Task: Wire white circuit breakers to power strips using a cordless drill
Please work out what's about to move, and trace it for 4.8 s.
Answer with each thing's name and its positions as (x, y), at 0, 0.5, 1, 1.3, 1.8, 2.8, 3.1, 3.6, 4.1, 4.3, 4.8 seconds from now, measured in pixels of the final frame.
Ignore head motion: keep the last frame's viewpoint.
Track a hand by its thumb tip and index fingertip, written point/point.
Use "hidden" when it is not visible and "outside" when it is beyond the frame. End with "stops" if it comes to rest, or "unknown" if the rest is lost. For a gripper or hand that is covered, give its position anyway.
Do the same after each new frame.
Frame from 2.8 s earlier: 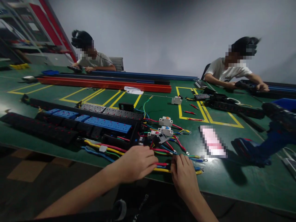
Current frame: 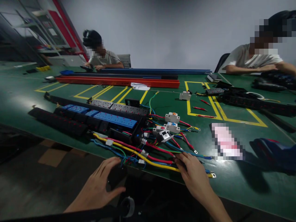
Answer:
small black module with wires: (117, 175) (111, 158) (116, 139) (115, 146) (113, 150) (113, 151) (113, 152) stops
left hand: (119, 182)/(119, 160) (110, 162)/(112, 149) (115, 143)/(124, 136) (114, 154)/(126, 147) (119, 158)/(120, 145) (115, 156)/(115, 150) (115, 159)/(115, 150) (118, 174)/(125, 174) (170, 162)/(167, 161) (171, 163)/(169, 162) (170, 161)/(165, 161)

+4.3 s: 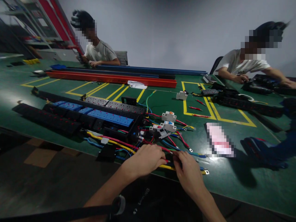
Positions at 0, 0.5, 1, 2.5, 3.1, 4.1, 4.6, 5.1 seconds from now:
white circuit breaker: (181, 96) (181, 96) (181, 96) (181, 96) (181, 96) (196, 138) (186, 152) (186, 153)
left hand: (167, 161)/(165, 160) (166, 159)/(161, 159) (166, 161)/(163, 161) (165, 157)/(167, 157) (164, 157)/(167, 155) (164, 158)/(166, 156) (165, 157)/(169, 153) (164, 157)/(169, 151)
right hand: (176, 157)/(172, 154) (176, 157)/(172, 154) (175, 157)/(171, 153) (192, 122)/(189, 120) (183, 101)/(187, 90) (201, 126)/(200, 127) (194, 148)/(192, 147) (193, 152)/(191, 150)

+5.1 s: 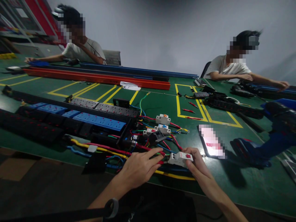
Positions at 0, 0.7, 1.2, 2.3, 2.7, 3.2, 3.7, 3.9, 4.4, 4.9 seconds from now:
white circuit breaker: (181, 159) (179, 161) (178, 161) (186, 165) (179, 163) (177, 162) stops
thick yellow wire: (156, 171) (156, 171) (156, 171) (156, 171) (156, 171) (156, 171) (156, 171) (151, 172) (151, 179) (148, 176)
left hand: (159, 164)/(164, 157) (159, 164)/(162, 160) (158, 155)/(163, 147) (161, 155)/(164, 152) (161, 156)/(164, 153) (161, 156)/(165, 153) (161, 156)/(166, 154) (163, 170)/(166, 156) (161, 163)/(163, 158) (158, 159)/(161, 156)
right hand: (188, 158)/(186, 155) (182, 162)/(187, 158) (181, 162)/(187, 159) (190, 162)/(196, 156) (182, 155)/(187, 153) (180, 155)/(185, 152) (176, 155)/(182, 151) (178, 152)/(182, 149) (178, 154)/(181, 150) (178, 154)/(181, 149)

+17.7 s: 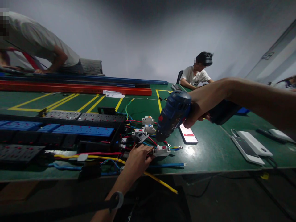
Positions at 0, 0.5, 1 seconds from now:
right hand: (186, 128)/(193, 123) (184, 130)/(191, 125) (179, 109)/(191, 125)

